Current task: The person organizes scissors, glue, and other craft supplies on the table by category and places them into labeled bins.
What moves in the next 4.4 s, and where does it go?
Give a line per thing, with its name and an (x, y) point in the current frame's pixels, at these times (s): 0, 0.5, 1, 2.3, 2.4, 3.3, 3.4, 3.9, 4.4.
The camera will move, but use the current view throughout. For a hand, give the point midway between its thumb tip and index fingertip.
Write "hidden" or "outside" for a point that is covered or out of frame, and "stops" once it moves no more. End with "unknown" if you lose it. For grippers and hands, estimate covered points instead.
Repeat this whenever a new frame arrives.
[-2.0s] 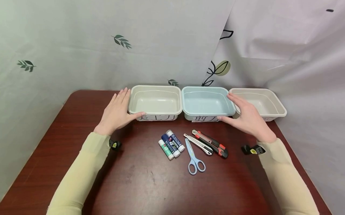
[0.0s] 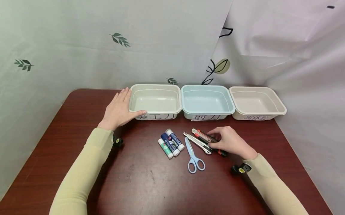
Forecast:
red and black utility knife: (210, 142) (209, 139) (199, 122) (157, 99) (157, 99) (156, 104) stops
right hand: (207, 141) (206, 139) (195, 122) (152, 97) (152, 97) (152, 88) (153, 86) (163, 82) (173, 87)

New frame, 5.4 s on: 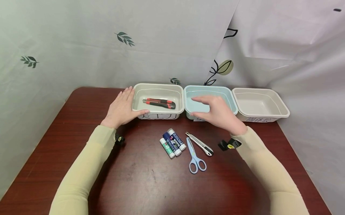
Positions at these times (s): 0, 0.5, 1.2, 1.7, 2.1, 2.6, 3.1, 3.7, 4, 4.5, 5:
white and black utility knife: (200, 144) (200, 144) (200, 144) (200, 144) (200, 144) (199, 143) (200, 143) (199, 143) (200, 142) (198, 138) (195, 129)
right hand: (189, 107) (194, 118) (197, 127) (198, 136) (197, 142) (197, 146) (197, 146) (198, 145) (197, 144) (197, 140) (194, 131)

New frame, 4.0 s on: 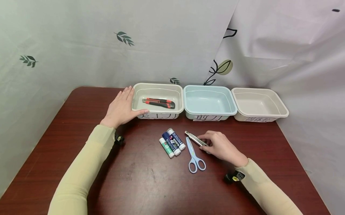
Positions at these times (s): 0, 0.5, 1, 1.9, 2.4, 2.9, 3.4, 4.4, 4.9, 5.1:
white and black utility knife: (199, 142) (198, 138) (195, 129) (187, 119) (182, 114) (177, 105) (170, 98) (158, 98) (157, 104) (156, 109)
right hand: (197, 144) (197, 140) (194, 131) (186, 122) (181, 117) (176, 107) (169, 100) (156, 99) (155, 105) (154, 104)

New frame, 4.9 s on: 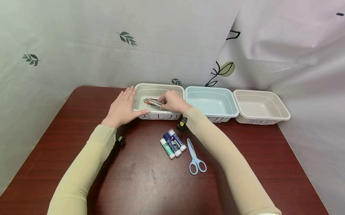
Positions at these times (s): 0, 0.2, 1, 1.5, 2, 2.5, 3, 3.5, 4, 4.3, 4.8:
light blue scissors: (195, 158) (195, 158) (195, 158) (195, 158) (195, 158) (195, 158) (195, 158) (195, 158) (195, 158) (194, 158) (197, 148)
right hand: (156, 105) (156, 105) (160, 94) (170, 94) (180, 97) (186, 108) (190, 122) (191, 139) (189, 155) (189, 158) (198, 151)

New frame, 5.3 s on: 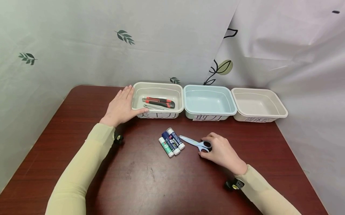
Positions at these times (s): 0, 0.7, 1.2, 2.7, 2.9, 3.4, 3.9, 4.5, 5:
light blue scissors: (198, 145) (199, 142) (200, 138) (214, 103) (216, 98) (215, 88) (212, 89) (207, 103) (206, 107)
right hand: (199, 147) (201, 146) (202, 141) (218, 108) (220, 102) (219, 91) (215, 92) (209, 102) (209, 98)

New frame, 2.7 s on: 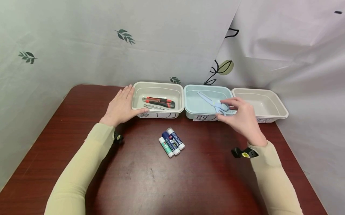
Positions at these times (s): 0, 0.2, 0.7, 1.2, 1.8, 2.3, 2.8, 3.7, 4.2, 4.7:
light blue scissors: (215, 104) (217, 98) (215, 89) (212, 89) (207, 103) (207, 107) stops
right hand: (218, 108) (220, 102) (219, 91) (215, 92) (210, 102) (210, 98) (211, 91) (203, 99) (191, 112) (181, 122)

